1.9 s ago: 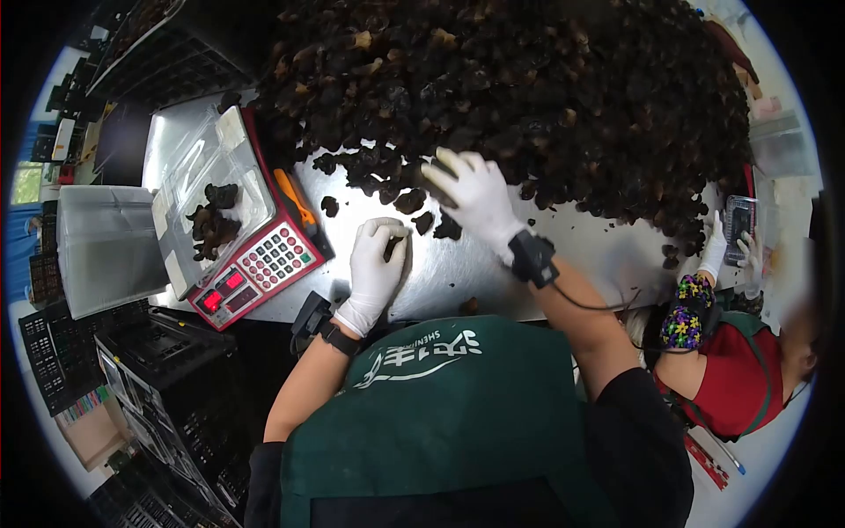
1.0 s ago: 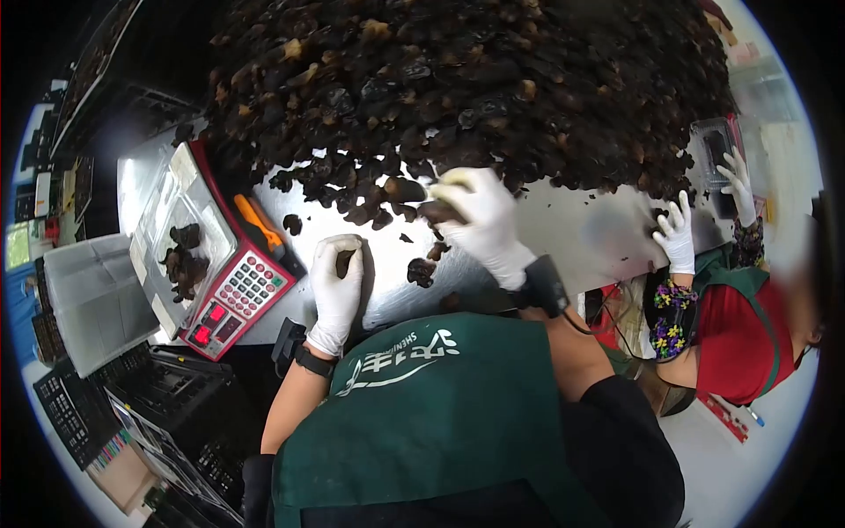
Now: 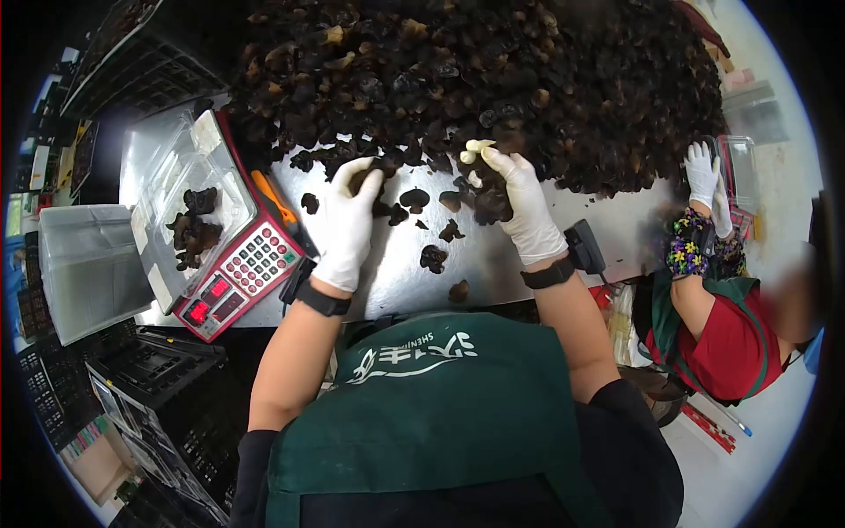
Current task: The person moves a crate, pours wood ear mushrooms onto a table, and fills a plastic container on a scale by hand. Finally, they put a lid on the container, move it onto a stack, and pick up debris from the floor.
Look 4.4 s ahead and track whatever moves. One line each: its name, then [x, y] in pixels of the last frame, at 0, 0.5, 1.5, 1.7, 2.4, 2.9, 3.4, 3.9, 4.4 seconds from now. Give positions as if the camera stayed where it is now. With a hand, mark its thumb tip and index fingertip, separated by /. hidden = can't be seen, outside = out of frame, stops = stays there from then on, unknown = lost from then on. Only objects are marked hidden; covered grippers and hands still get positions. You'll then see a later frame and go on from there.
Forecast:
small handful of wood ear mushrooms: [367, 177] [165, 274] hidden hidden hidden hidden hidden hidden hidden
handful of wood ear mushrooms: [488, 195] [257, 167] hidden hidden hidden hidden hidden hidden hidden
small handful of wood ear mushrooms: hidden hidden hidden hidden [528, 196] [492, 171] [511, 161] [507, 186] [502, 209]
left hand: [376, 175]/[376, 163] [163, 280]/[158, 260] [191, 226]/[168, 188] [200, 208]/[189, 177] [241, 272]/[219, 240] [265, 278]/[251, 241] [291, 272]/[287, 241] [313, 274]/[313, 243] [302, 300]/[298, 269]
right hand: [484, 151]/[473, 146] [230, 136]/[216, 147] [499, 143]/[491, 120] [509, 152]/[504, 131] [510, 197]/[513, 175] [482, 177]/[475, 169] [504, 170]/[506, 155] [531, 248]/[535, 204] [488, 202]/[491, 194]

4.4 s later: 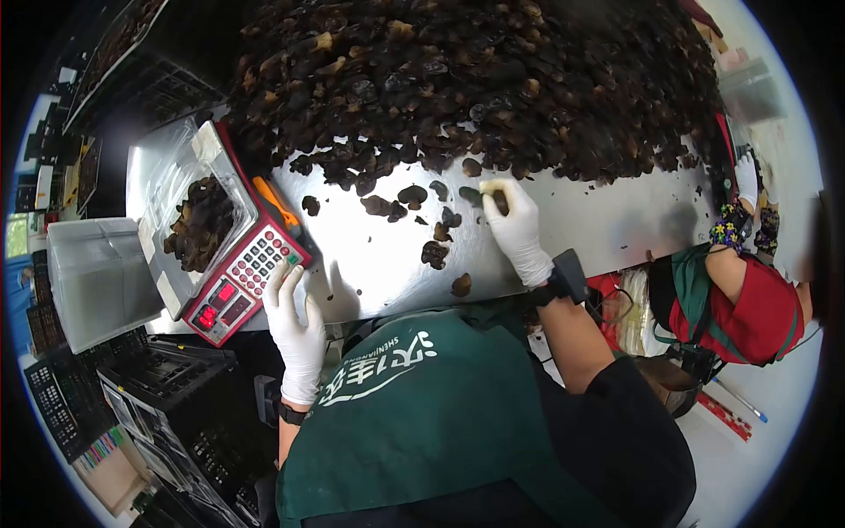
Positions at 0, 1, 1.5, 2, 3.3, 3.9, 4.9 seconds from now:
small handful of wood ear mushrooms: [499, 201] [453, 222] [334, 158] [167, 248] hidden hidden hidden
wood ear mushroom piece: hidden hidden hidden hidden hidden [183, 157] [234, 169]
left hand: [305, 299]/[299, 268] [297, 292]/[290, 269] [217, 311]/[201, 292] [169, 271]/[143, 256] [124, 221]/[114, 215] [128, 230]/[120, 219] [119, 249]/[112, 245]
right hand: [485, 194]/[487, 186] [454, 223]/[450, 206] [329, 172]/[324, 155] [168, 251]/[153, 238] [195, 210]/[176, 197] [182, 146]/[175, 152] [235, 181]/[228, 177]

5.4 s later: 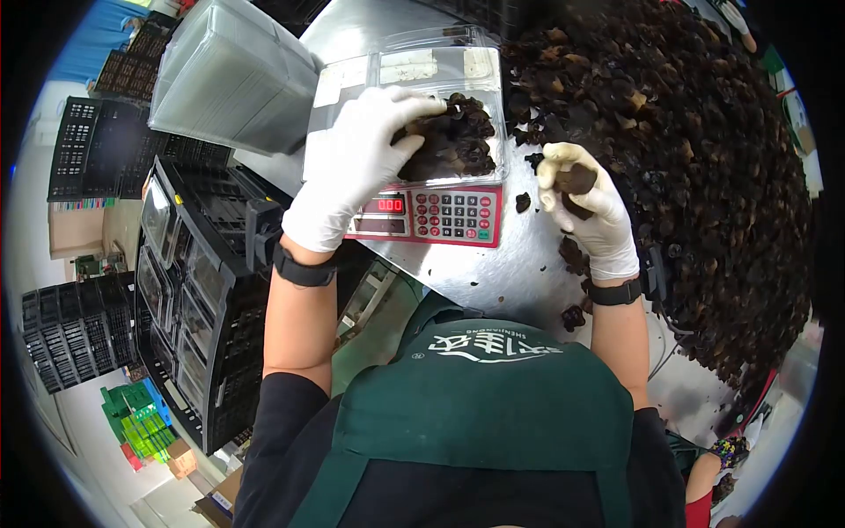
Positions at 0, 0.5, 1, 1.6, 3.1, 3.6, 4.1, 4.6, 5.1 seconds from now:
clear plastic clamshell container: [438, 108] [438, 108] [432, 130] [440, 129] hidden hidden hidden hidden hidden
wood ear mushroom piece: [574, 185] [550, 205] hidden hidden hidden hidden hidden hidden hidden
left hand: [413, 135]/[431, 107] [374, 54]/[359, 49] [339, 141]/[354, 99] [382, 178]/[370, 146] [184, 96]/[178, 73] [142, 66]/[142, 62] [400, 165]/[410, 137] [509, 299]/[540, 281] [564, 266]/[572, 263]
right hand: [575, 192]/[542, 150] [533, 174]/[516, 178] [533, 162]/[524, 169] [512, 158]/[500, 185] [599, 254]/[574, 259] [624, 320]/[617, 307] [668, 269]/[671, 252] [579, 334]/[588, 323] [599, 284]/[607, 276]

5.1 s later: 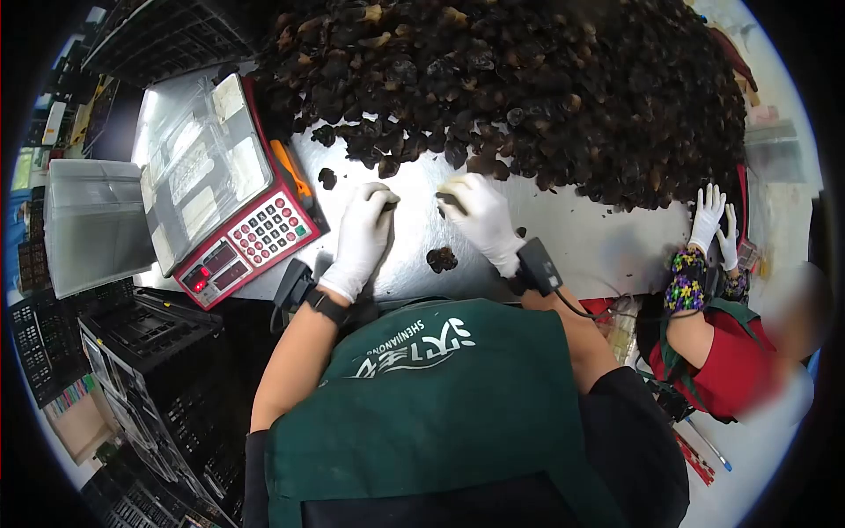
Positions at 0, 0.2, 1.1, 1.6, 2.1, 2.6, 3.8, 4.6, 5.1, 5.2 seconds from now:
small handful of wood ear mushrooms: [388, 207] [441, 260] [224, 242] [181, 187] hidden hidden hidden hidden hidden hidden
handful of wood ear mushrooms: [449, 202] [467, 150] [430, 108] [334, 85] [180, 193] [212, 167] [212, 167] hidden hidden hidden
handful of wood ear mushrooms: hidden hidden hidden hidden hidden hidden [388, 119] [194, 169] hidden hidden
few wood ear mushroom pieces: hidden hidden hidden hidden hidden hidden hidden hidden [176, 133] [180, 109]
left hand: [393, 208]/[396, 201] [427, 260]/[436, 251] [238, 220]/[227, 210] [164, 209]/[137, 189] [202, 211]/[157, 184] [203, 211]/[170, 179] [202, 213]/[172, 187] [197, 200]/[172, 169] [171, 215]/[141, 183] [153, 202]/[129, 177]
right hand: [445, 201]/[446, 188] [458, 167]/[462, 138] [413, 107]/[409, 99] [314, 66]/[299, 69] [185, 209]/[167, 171] [353, 142]/[345, 84] [373, 90]/[363, 97] [202, 183]/[176, 154] [169, 128]/[175, 125] [168, 102]/[174, 109]

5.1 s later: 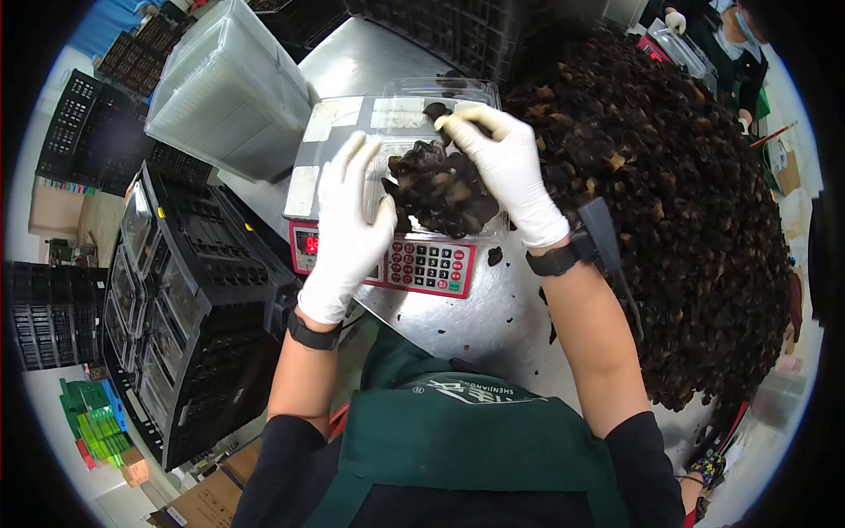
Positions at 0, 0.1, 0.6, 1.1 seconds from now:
few wood ear mushroom pieces: [449, 135] [473, 121] [581, 227] [557, 267]
wood ear mushroom piece: [436, 111] [436, 111] [436, 111] [450, 123]
left hand: [379, 196]/[376, 140] [371, 168]/[368, 121] [300, 83]/[297, 50] [441, 120]/[450, 113]
right hand: [450, 126]/[450, 124] [470, 103]/[462, 109] [598, 190]/[580, 179] [574, 230]/[554, 226]

